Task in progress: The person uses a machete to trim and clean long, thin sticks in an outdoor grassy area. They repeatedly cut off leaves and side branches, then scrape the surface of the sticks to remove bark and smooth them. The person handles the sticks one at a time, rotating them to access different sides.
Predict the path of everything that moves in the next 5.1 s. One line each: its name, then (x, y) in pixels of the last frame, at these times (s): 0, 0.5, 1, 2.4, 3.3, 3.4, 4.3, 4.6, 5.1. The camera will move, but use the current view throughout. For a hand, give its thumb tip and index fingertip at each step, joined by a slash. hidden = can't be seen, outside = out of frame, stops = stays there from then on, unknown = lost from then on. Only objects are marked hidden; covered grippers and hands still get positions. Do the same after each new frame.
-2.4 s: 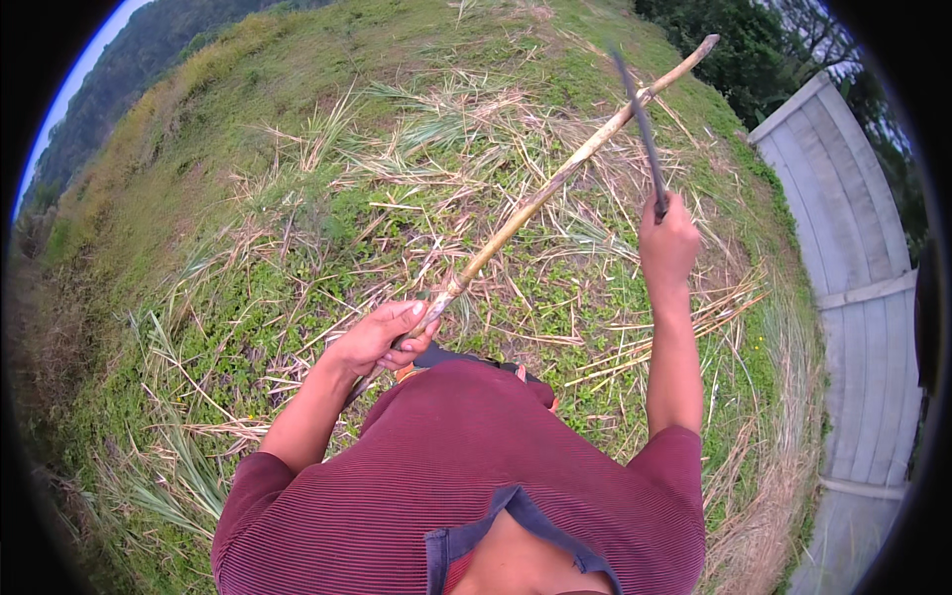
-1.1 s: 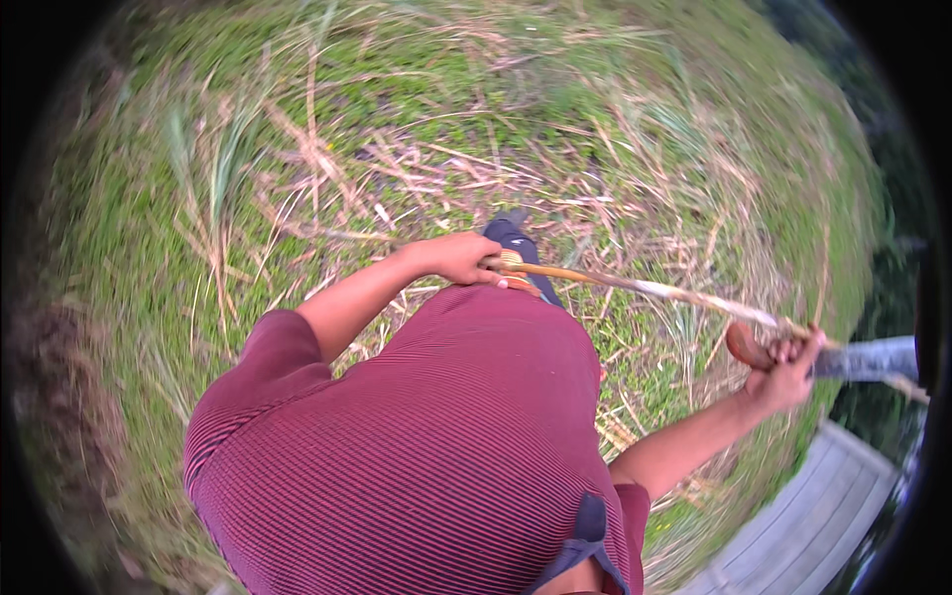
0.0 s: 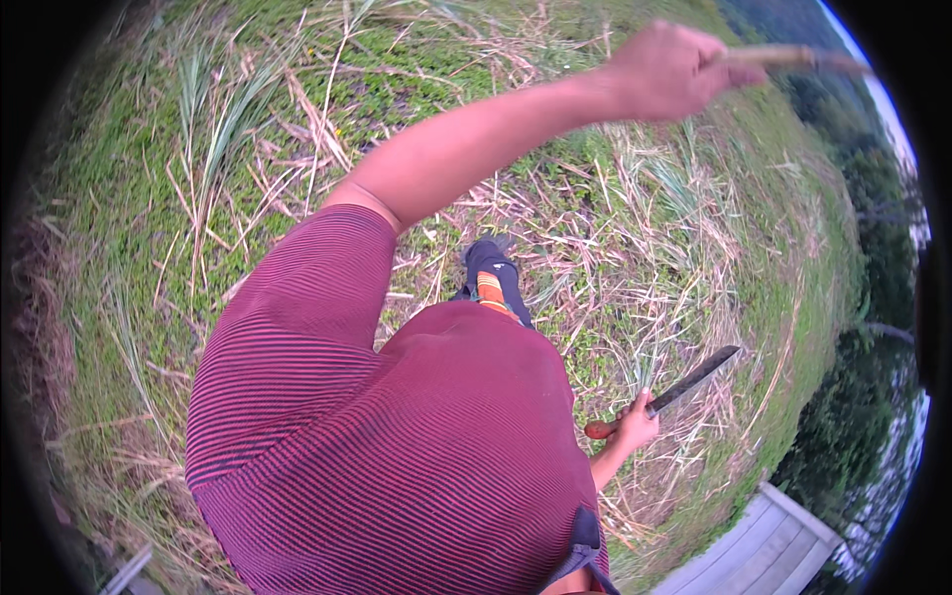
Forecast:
machete with reddish-brown handle: (672, 393) (679, 335) (751, 293) (732, 423) (554, 478) (511, 471) (500, 371) (482, 372) (453, 374)
trimmed yellowish cane stick: (773, 57) (802, 154) (809, 232) (698, 385) (753, 370) (758, 382) (615, 481) (614, 495) (614, 495)
right hand: (645, 388)/(643, 394) (641, 333)/(658, 332) (712, 285)/(698, 295) (735, 402)/(733, 393) (557, 463)/(554, 463) (519, 452)/(518, 451) (518, 348)/(520, 342) (514, 328)/(516, 321) (468, 349)/(466, 340)

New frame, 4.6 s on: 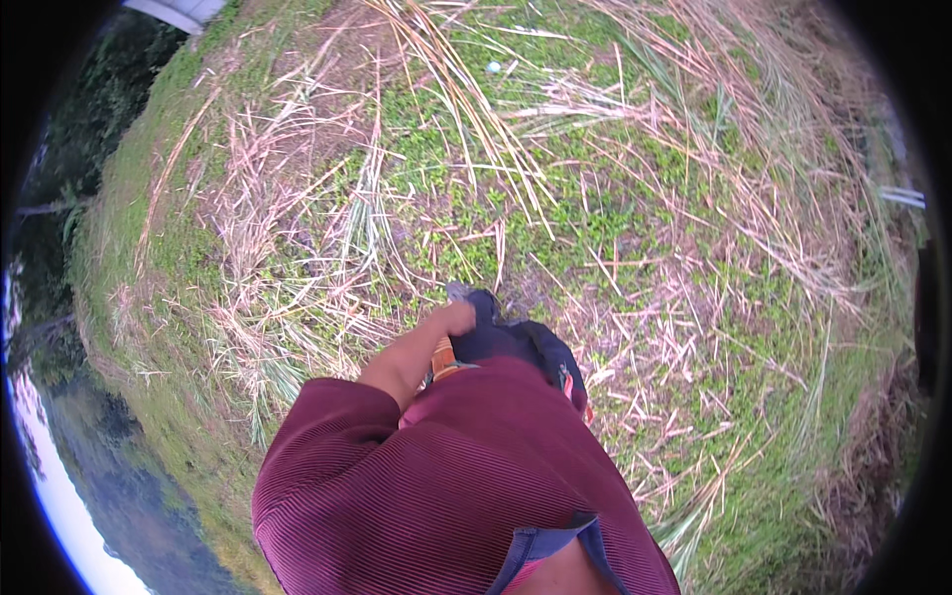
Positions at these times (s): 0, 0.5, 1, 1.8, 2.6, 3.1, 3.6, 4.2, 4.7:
machete with reddish-brown handle: (619, 396) (637, 391) (637, 428) (635, 473) (659, 511) (712, 540) (700, 574) outside outside
left hand: (469, 326)/(467, 328) (519, 381)/(524, 383) (562, 380)/(556, 375) (676, 329)/(670, 319) (759, 419)/(754, 414) (769, 465)/(769, 462) (774, 499)/(772, 497) (734, 555)/(734, 553) (715, 592)/(715, 589)
right hand: (579, 427)/(575, 432) (617, 411)/(616, 418) (582, 468)/(578, 476) (623, 472)/(613, 479) (662, 502)/(659, 500) (713, 537)/(708, 536) (710, 540)/(705, 540) outside outside

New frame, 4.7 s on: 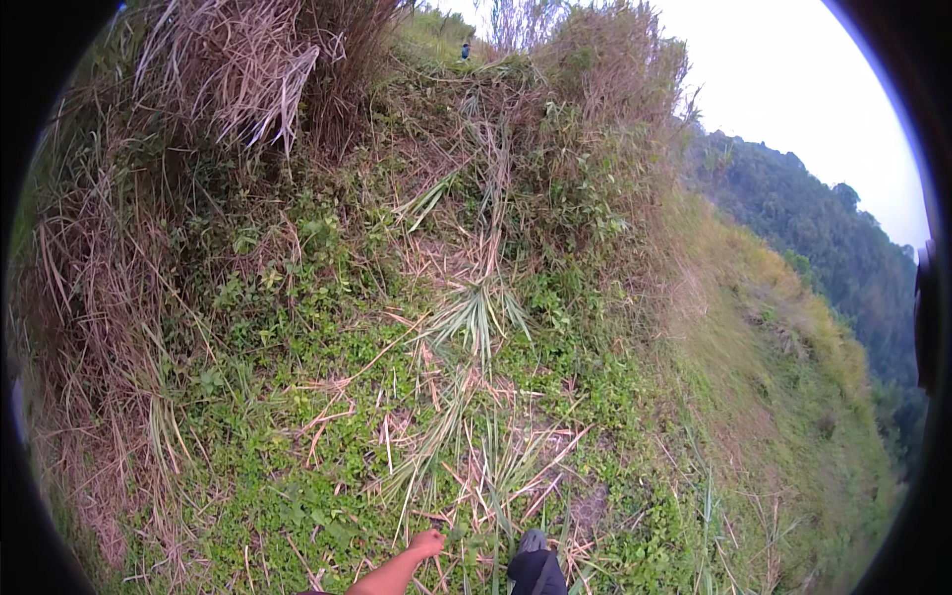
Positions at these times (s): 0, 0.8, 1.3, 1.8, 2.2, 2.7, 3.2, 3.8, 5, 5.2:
machete with reddish-brown handle: (583, 544) (596, 368) (587, 307) (578, 261) (562, 272) hidden hidden (552, 263) (562, 211) (563, 212)
thin cane with side branches: hidden hidden hidden hidden hidden (509, 207) (503, 193) (539, 178) (628, 184) (632, 189)
left hand: (443, 534)/(441, 542) (465, 412)/(464, 420) (461, 317)/(462, 323) (484, 231)/(484, 234) (508, 216)/(507, 220) (520, 217)/(514, 218) (518, 200)/(519, 205) (531, 188)/(533, 194) (573, 167)/(577, 178) (573, 167)/(575, 178)
right hand: outside (601, 381)/(605, 386) (581, 350)/(584, 355) (576, 265)/(578, 271) (554, 273)/(560, 275) (542, 240)/(546, 244) (534, 252)/(538, 259) (537, 265)/(539, 270) (550, 212)/(548, 217) (551, 212)/(550, 218)

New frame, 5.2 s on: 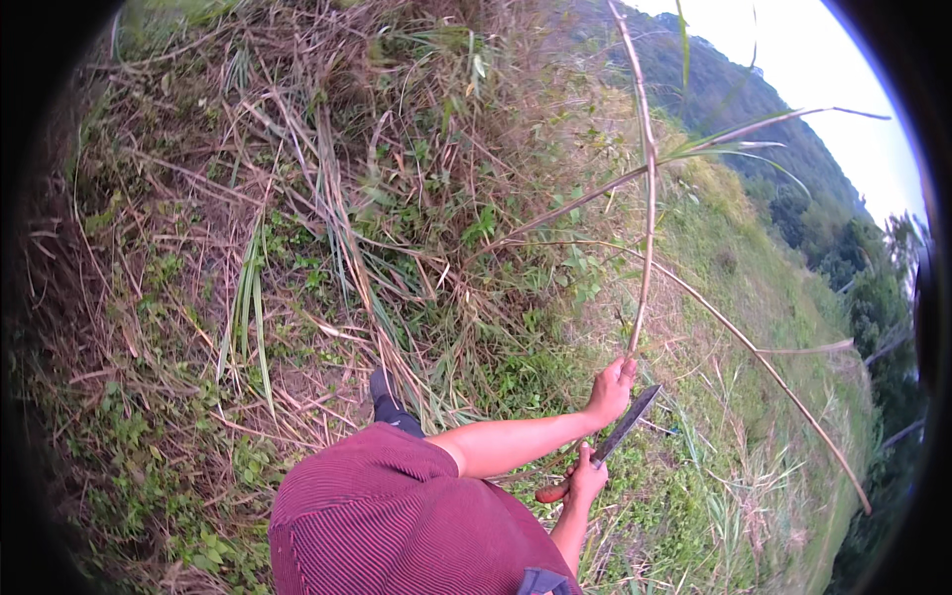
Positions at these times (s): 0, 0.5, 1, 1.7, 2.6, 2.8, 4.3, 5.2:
machete with reddish-brown handle: (611, 442) (604, 419) (533, 387) (490, 363) (507, 470) (509, 499) (494, 483) (591, 559)
thin cane with side branches: (649, 253) (668, 251) (575, 215) (575, 215) (575, 215) (575, 215) (571, 294) (657, 430)
long curved yellow cane: hidden hidden hidden (351, 200) (368, 189) (362, 205) (446, 276) (542, 409)
pale leafy cane stalks: hidden hidden hidden (341, 209) (347, 191) (338, 190) (432, 281) (534, 407)
left hand: (638, 361)/(635, 374) (574, 352)/(566, 338) (366, 247)/(367, 248) (366, 231)/(355, 232) (376, 193)/(380, 202) (368, 198)/(369, 208) (444, 238)/(449, 251) (541, 289)/(536, 292)
right hand: (586, 444)/(585, 451) (587, 417)/(585, 427) (518, 408)/(520, 419) (470, 375)/(475, 385) (480, 488)/(484, 496) (487, 519)/(489, 527) (451, 478)/(472, 484) (540, 565)/(552, 570)

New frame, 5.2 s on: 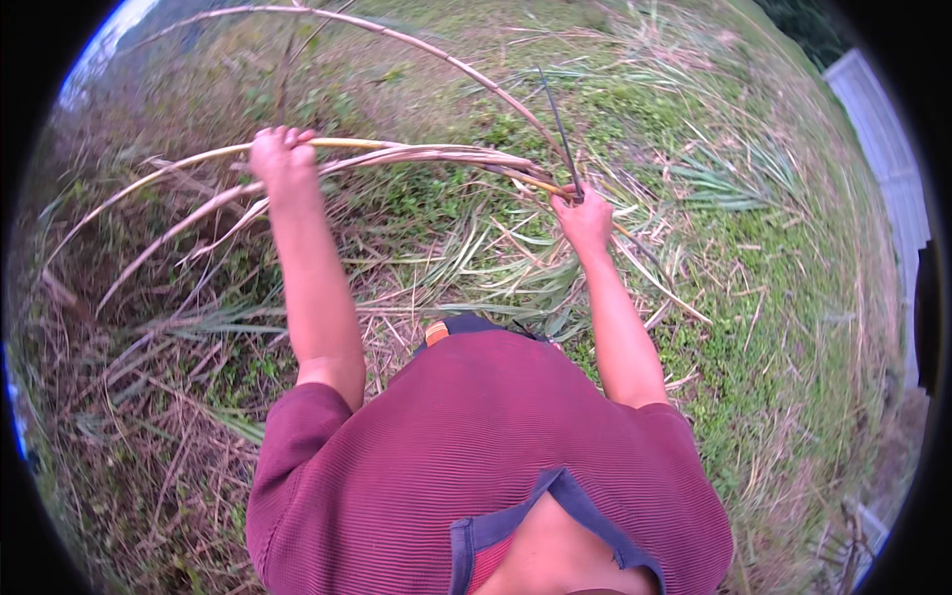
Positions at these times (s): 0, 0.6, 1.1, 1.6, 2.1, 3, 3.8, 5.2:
machete with reddish-brown handle: (565, 146) (737, 159) (721, 126) (763, 63) (791, 20) (802, 82) (827, 115) (831, 86)
thin cane with side branches: (439, 55) (692, 72) (762, 137) hidden hidden hidden hidden hidden
long curved yellow cane: (364, 144) (592, 94) (587, 94) (697, 5) outside (780, 77) (807, 73) (830, 86)
pale leafy cane stalks: (379, 159) (573, 144) (637, 108) (704, 38) outside (767, 61) (801, 65) (817, 74)
left hand: (267, 130)/(265, 134) (409, 54)/(425, 61) (580, 99)/(572, 119) (657, 52)/(649, 51) unknown
right hand: (555, 196)/(569, 188) (702, 155)/(714, 153) (697, 119)/(704, 115) (739, 42)/(742, 49) (778, 4)/(783, 12) (792, 75)/(794, 78) (822, 111)/(823, 115) (828, 84)/(827, 84)

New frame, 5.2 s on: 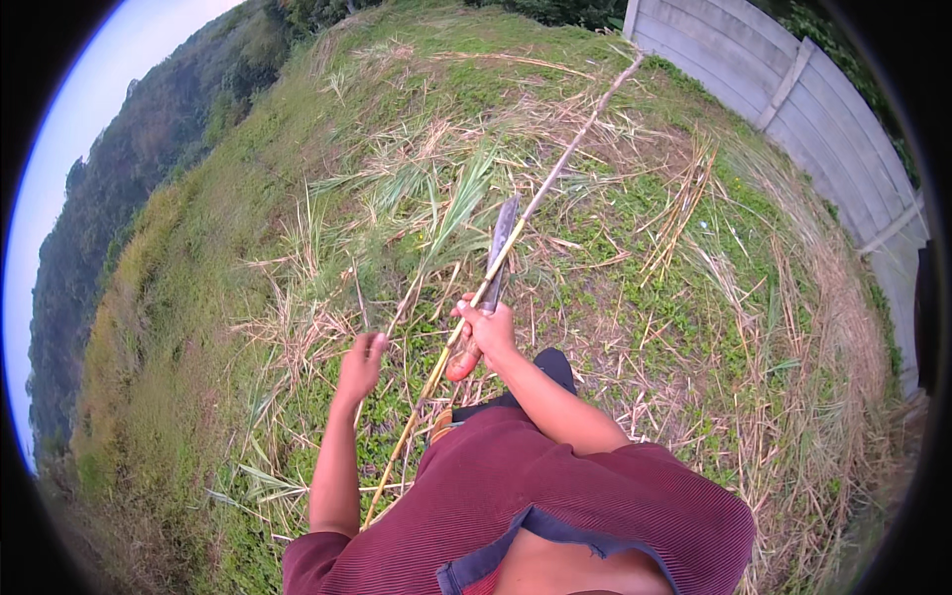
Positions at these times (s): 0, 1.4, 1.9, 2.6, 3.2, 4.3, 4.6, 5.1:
machete with reddish-brown handle: (492, 278) (481, 143) (480, 102) hidden hidden (541, 165) (461, 110) (502, 122)
long curved yellow cane: (479, 295) (455, 171) (409, 199) (324, 230) (342, 172) (310, 16) (308, 137) (389, 159)
left hand: (379, 340)/(372, 341) (447, 211)/(448, 226) (401, 242)/(406, 266) (332, 277)/(343, 300) (368, 109)/(359, 129) unknown
right hand: (462, 304)/(464, 298) (478, 154)/(476, 161) (486, 111)/(494, 114) (538, 161)/(543, 159) (538, 191)/(541, 194) (542, 176)/(550, 182) (464, 109)/(462, 128) (499, 122)/(494, 128)

